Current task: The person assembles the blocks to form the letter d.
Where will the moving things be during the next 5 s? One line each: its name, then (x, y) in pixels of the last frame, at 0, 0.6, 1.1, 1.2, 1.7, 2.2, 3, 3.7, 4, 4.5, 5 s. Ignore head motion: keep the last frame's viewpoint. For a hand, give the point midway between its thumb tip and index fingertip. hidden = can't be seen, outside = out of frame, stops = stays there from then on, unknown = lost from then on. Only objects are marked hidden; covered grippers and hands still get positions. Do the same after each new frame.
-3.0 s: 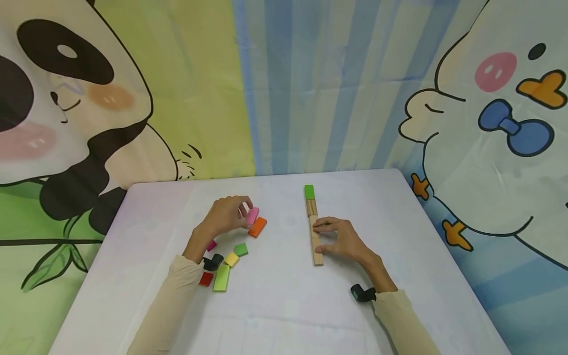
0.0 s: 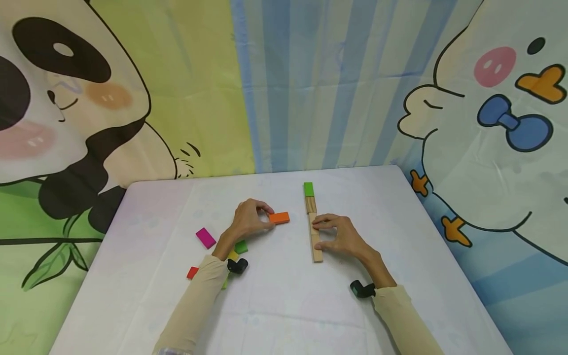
orange block: (279, 218) (283, 216) (285, 216) (286, 215) (291, 214) (292, 213) (296, 213) stops
left hand: (272, 220) (275, 218) (278, 217) (279, 217) (283, 216) (285, 215) (289, 215) stops

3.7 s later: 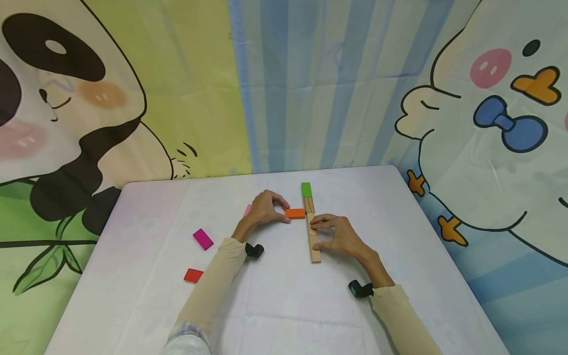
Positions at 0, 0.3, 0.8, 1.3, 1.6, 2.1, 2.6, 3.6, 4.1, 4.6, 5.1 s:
light pink block: (248, 209) (248, 209) (248, 209) (248, 209) (248, 209) (248, 209) (249, 212) (253, 218) (254, 243) (228, 244) (257, 225)
left hand: (287, 216) (289, 215) (289, 215) (289, 215) (289, 215) (288, 214) (264, 209) (250, 221) (251, 247) (226, 246) (253, 228)

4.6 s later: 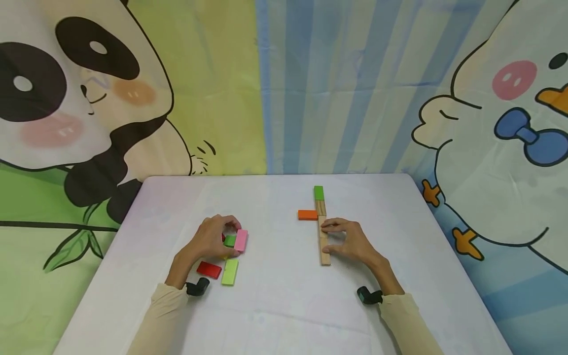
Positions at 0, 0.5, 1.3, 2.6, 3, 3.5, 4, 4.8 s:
light pink block: (240, 241) (269, 224) (280, 226) (284, 223) (286, 223) stops
left hand: (238, 242) (265, 227) (277, 228) (281, 225) (283, 224) stops

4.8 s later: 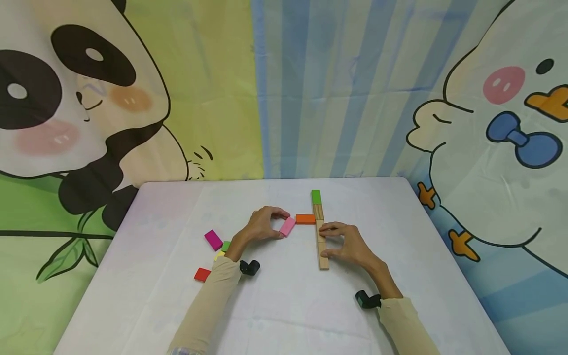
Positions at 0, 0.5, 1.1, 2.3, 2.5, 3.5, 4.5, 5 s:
magenta block: (214, 240) (214, 240) (214, 240) (214, 240) (213, 240) (214, 240) (233, 236) (256, 243)
left hand: (285, 227) (281, 226) (256, 220) (207, 242) (207, 243) (206, 243) (226, 240) (251, 245)

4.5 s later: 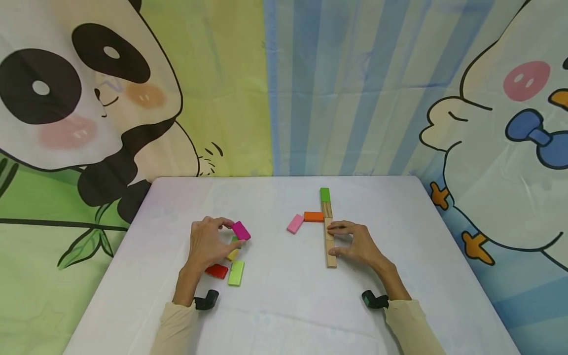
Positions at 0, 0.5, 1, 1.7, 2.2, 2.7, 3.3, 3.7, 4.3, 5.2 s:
magenta block: (241, 231) (264, 239) (276, 245) (282, 247) (284, 245) (286, 244) stops
left hand: (235, 235) (259, 241) (271, 247) (277, 247) (280, 245) stops

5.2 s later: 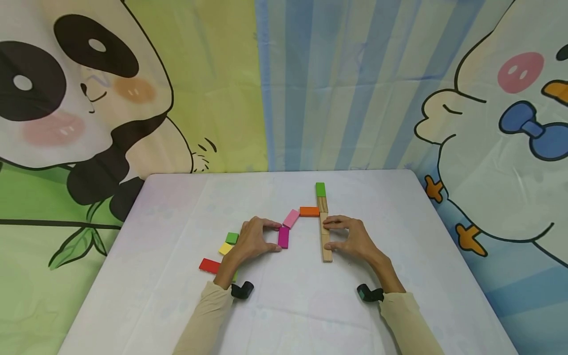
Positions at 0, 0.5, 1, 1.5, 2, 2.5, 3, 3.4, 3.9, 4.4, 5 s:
red block: (209, 265) (209, 265) (209, 265) (209, 265) (209, 265) (209, 265) (209, 265) (209, 267) (203, 268) (214, 258) (275, 266)
left hand: (279, 238) (280, 238) (280, 238) (281, 239) (262, 232) (221, 240) (209, 258) (205, 267) (199, 270) (211, 261) (274, 267)

